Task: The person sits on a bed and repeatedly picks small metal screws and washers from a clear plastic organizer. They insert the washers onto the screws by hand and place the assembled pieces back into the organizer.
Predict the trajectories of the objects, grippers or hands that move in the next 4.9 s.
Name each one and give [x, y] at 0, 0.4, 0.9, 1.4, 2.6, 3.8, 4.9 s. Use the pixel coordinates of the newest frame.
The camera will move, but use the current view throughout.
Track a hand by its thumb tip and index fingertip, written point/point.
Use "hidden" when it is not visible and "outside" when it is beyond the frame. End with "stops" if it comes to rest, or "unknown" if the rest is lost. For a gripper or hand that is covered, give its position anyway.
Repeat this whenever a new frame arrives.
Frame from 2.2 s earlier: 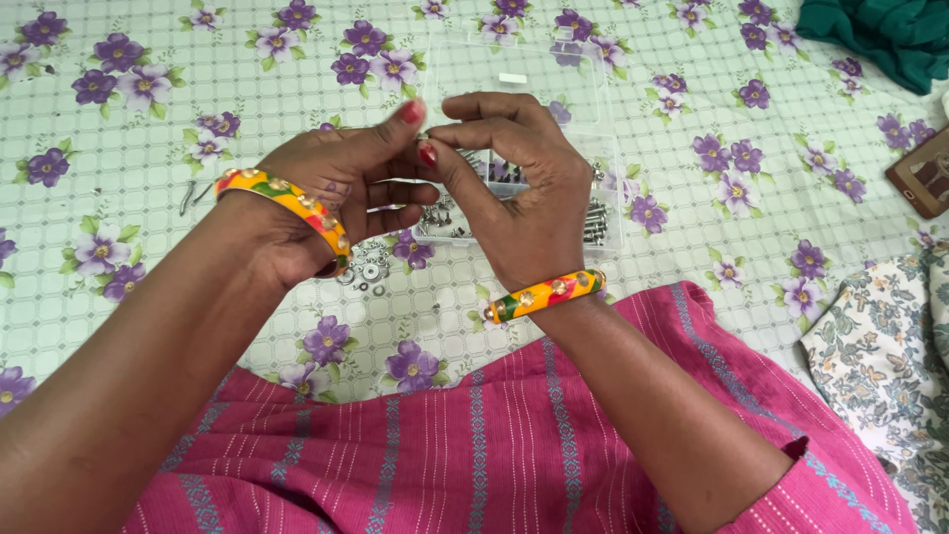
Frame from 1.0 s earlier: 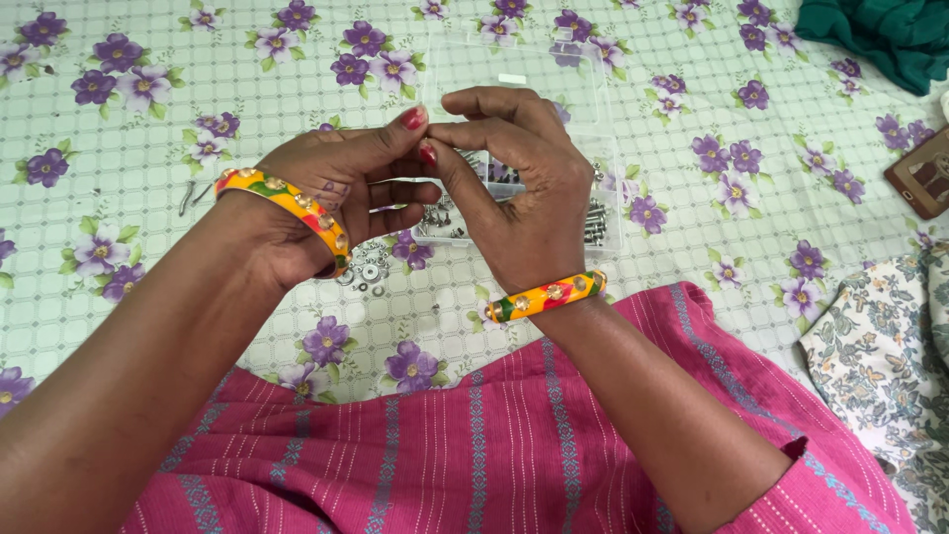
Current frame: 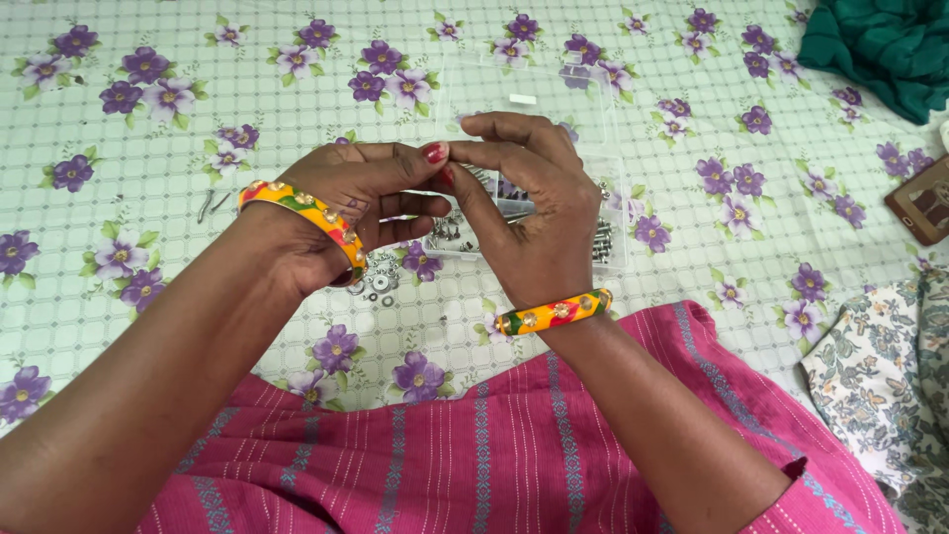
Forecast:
small metal screw: [448, 157] [447, 152] [443, 152] [432, 141] [424, 152] [408, 181] [416, 174]
left hand: [434, 147]/[443, 171] [431, 150]/[445, 168] [424, 148]/[431, 150] [408, 140]/[418, 135] [400, 155]/[414, 145] [401, 189]/[398, 165] [397, 169]/[410, 185]
right hand: [456, 170]/[455, 147] [462, 164]/[457, 140] [638, 144]/[620, 112] [645, 247]/[611, 194] [593, 174]/[589, 144] [425, 191]/[410, 169] [427, 181]/[428, 161]

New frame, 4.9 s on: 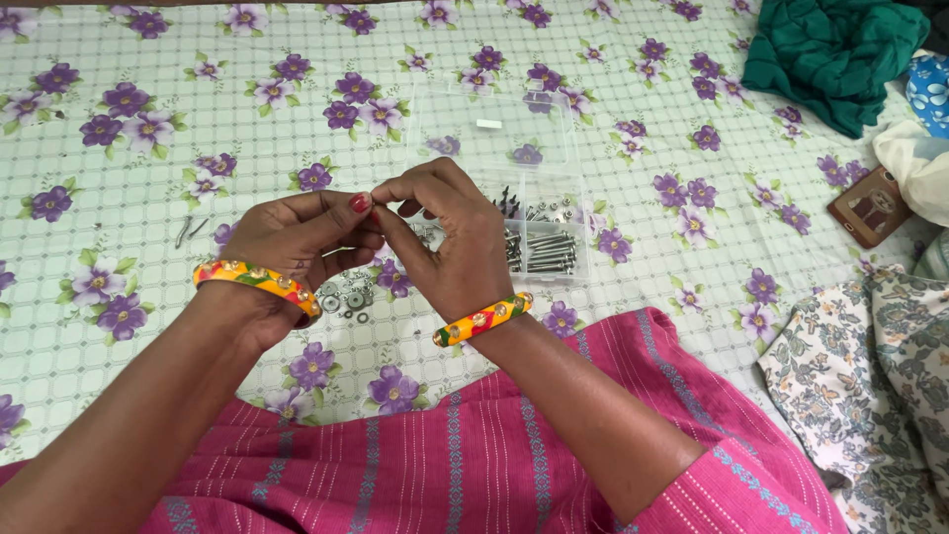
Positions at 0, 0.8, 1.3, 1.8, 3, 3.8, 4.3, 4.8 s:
left hand: [355, 198]/[371, 212] [331, 220]/[330, 225] [304, 299]/[288, 276] [364, 337]/[350, 268] [367, 283]/[364, 274] [387, 215]/[386, 169] [384, 209]/[382, 183] [385, 201]/[400, 214]
right hand: [381, 211]/[380, 192] [522, 174]/[536, 168] [532, 197]/[534, 188] [457, 350]/[448, 309] [427, 303]/[423, 272] [411, 225]/[403, 208] [409, 217]/[398, 199] [411, 207]/[409, 194]

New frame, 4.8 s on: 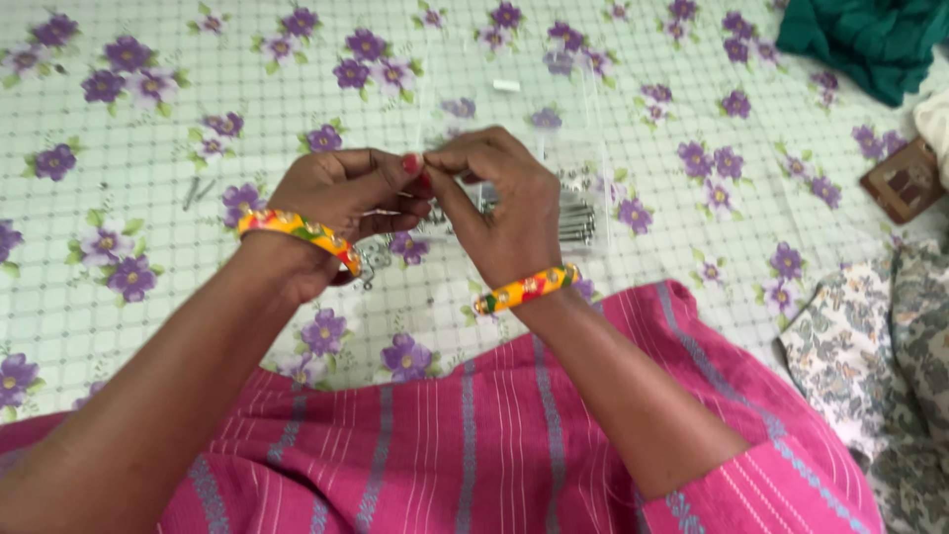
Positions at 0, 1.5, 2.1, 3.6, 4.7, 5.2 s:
small metal nut: [423, 163] [426, 120] [416, 118] [418, 126] [407, 130] [419, 120]
left hand: [405, 162]/[420, 177] [407, 116]/[416, 129] [399, 113]/[418, 136] [402, 126]/[418, 143] stops
right hand: [434, 169]/[432, 154] [438, 132]/[431, 109] [433, 134]/[429, 115] [436, 135]/[428, 113] [426, 138]/[421, 119] [439, 130]/[431, 107]

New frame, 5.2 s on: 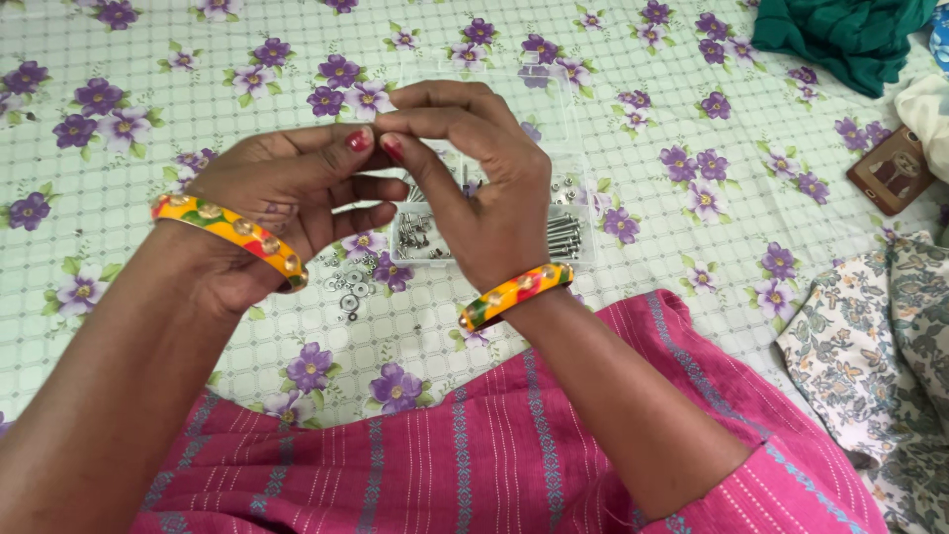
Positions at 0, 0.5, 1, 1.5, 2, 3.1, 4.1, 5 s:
left hand: [355, 138]/[381, 152] [360, 136]/[382, 160] [354, 135]/[379, 154] [353, 134]/[372, 158] [357, 225]/[353, 216] [343, 285]/[335, 272] [335, 265]/[313, 249] [366, 163]/[366, 149]
right hand: [397, 141]/[385, 118] [394, 160]/[386, 140] [402, 148]/[386, 121] [395, 153]/[389, 126] [581, 170]/[588, 172] [485, 164]/[490, 157] [419, 244]/[431, 242] [396, 154]/[387, 136]

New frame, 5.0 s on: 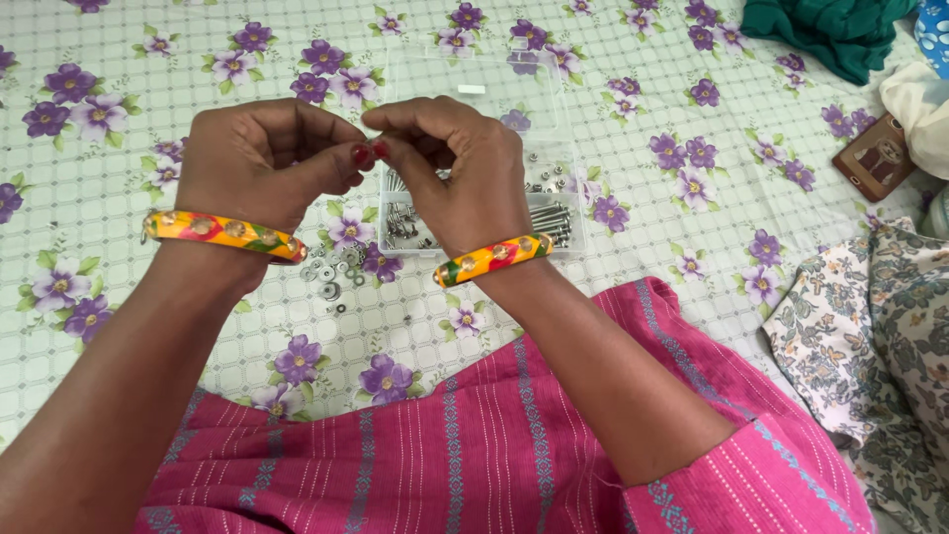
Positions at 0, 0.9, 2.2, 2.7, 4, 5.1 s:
small metal washer: [368, 142] [374, 125] [373, 116] [366, 131] [367, 144] [368, 130]
left hand: [358, 154]/[358, 141] [360, 140]/[360, 127] [355, 124]/[356, 115] [355, 141]/[354, 126] stops
right hand: [388, 145]/[378, 126] [386, 130]/[386, 112] [382, 129]/[377, 91] [385, 134]/[381, 117] [383, 150]/[379, 136] [388, 142]/[385, 128]

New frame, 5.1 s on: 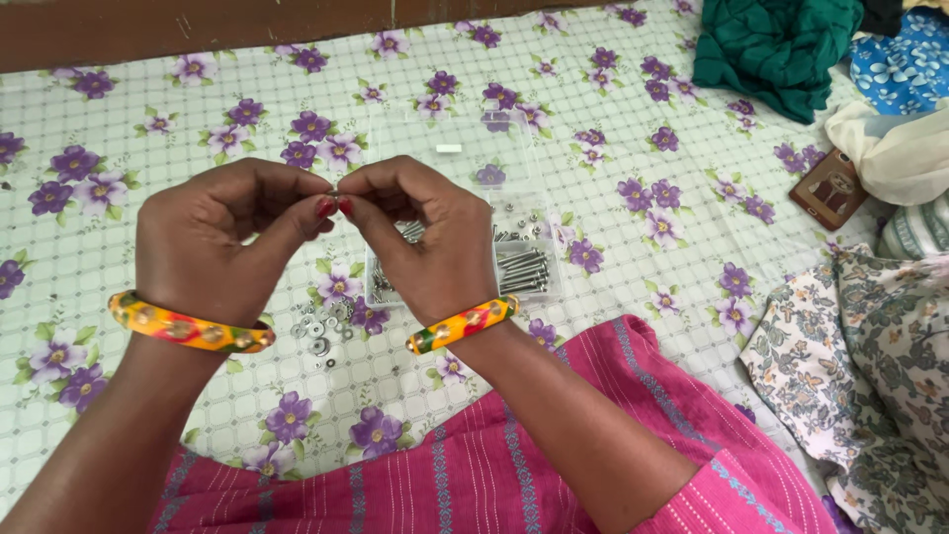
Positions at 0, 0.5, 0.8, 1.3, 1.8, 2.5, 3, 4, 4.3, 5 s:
small metal washer: [334, 194] [339, 214] [343, 210] [343, 205] hidden hidden hidden hidden hidden hidden
left hand: [323, 205]/[320, 193] [325, 220]/[325, 206] [330, 218]/[329, 202] [331, 224]/[332, 207] [328, 227]/[331, 214] [335, 237]/[336, 233] stops
right hand: [352, 203]/[349, 191] [348, 216]/[347, 204] [354, 215]/[354, 204] [359, 218]/[355, 204] [539, 177]/[538, 167] [513, 213]/[510, 214] [507, 220]/[502, 220] [525, 210]/[515, 214] [529, 222]/[524, 222] [522, 218]/[511, 221]

